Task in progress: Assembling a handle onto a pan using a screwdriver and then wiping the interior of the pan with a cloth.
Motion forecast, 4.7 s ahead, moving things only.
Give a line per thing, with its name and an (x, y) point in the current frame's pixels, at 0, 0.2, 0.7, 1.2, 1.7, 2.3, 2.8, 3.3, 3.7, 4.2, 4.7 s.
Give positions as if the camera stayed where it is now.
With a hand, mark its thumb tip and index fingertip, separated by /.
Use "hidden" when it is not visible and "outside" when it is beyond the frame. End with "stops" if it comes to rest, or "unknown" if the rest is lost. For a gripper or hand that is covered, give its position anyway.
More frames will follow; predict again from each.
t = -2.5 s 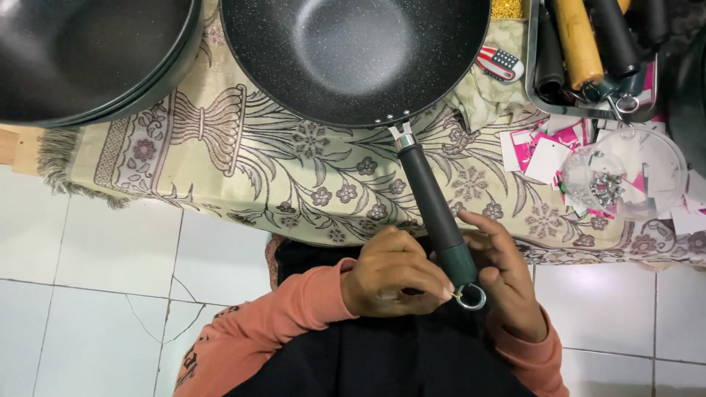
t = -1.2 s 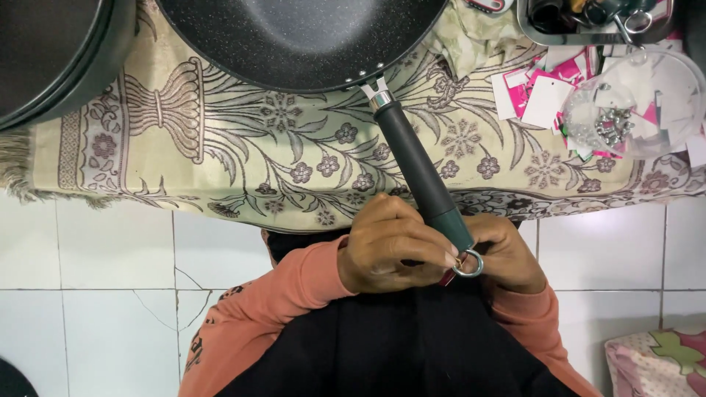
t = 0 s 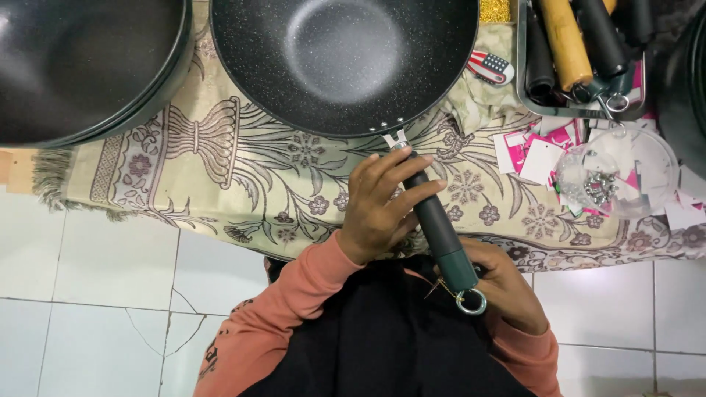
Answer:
black speckled wok with green-tipped handle: (344, 42) (340, 44) (332, 67) (349, 123) (387, 163) (363, 175) (359, 174) (359, 175) (373, 169) (402, 155) (448, 126)
stars-and-stripes screwdriver: (485, 65) (485, 65) (485, 65) (485, 65) (485, 65) (473, 39) (449, 33) outside stops
pale cream wiping cloth: (480, 99) (480, 99) (480, 99) (480, 99) (480, 99) (480, 99) (480, 99) (480, 99) (475, 23) outside (492, 46)
pink and white hang tag: (434, 289) (433, 288) (211, 313) hidden hidden (59, 170) (39, 175) hidden hidden hidden hidden
left hand: (436, 204)/(442, 182) (430, 190)/(435, 175) (286, 233)/(279, 218) (125, 240)/(160, 218) (246, 171)/(227, 137) (224, 173)/(202, 158) (222, 174)/(201, 160) (218, 179)/(200, 167) (234, 170)/(215, 157) (259, 156)/(244, 145) (307, 116)/(297, 93)
right hand: (449, 281)/(438, 267) (444, 270)/(438, 263) (451, 229)/(455, 204) (418, 218)/(420, 189) (434, 323)/(429, 291) (495, 67)/(495, 48) (459, 73)/(469, 57) (433, 40)/(440, 20) (474, 76)/(473, 67) outside (551, 71)/(558, 47)

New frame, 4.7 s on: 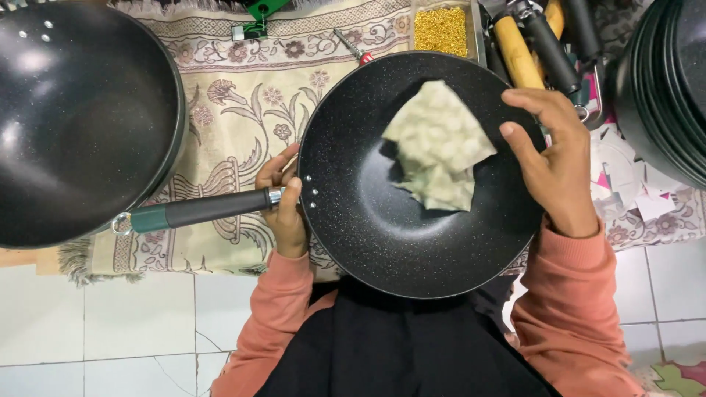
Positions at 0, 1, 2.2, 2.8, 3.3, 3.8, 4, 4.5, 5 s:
black speckled wok with green-tipped handle: (421, 176) (422, 177) (414, 173) (408, 176) (404, 170) (407, 169) (406, 169) (396, 171) (401, 172)
pale cream wiping cloth: (438, 143) (356, 207) (411, 247) (316, 77) (273, 193) (297, 169) (325, 98) (390, 216) (362, 217)
left hand: (295, 180)/(283, 160) (287, 175)/(293, 138) (285, 181)/(274, 143) (255, 184)/(248, 151) (268, 173)/(266, 141) (283, 173)/(270, 147) (281, 177)/(270, 153) (273, 182)/(249, 162) (271, 184)/(250, 164)
right hand: (503, 121)/(506, 98) (364, 244)/(342, 200) (417, 269)/(396, 219) (396, 91)/(376, 36) (328, 233)/(296, 192) (340, 207)/(312, 165) (381, 128)/(364, 102) (415, 246)/(392, 210) (373, 255)/(349, 205)

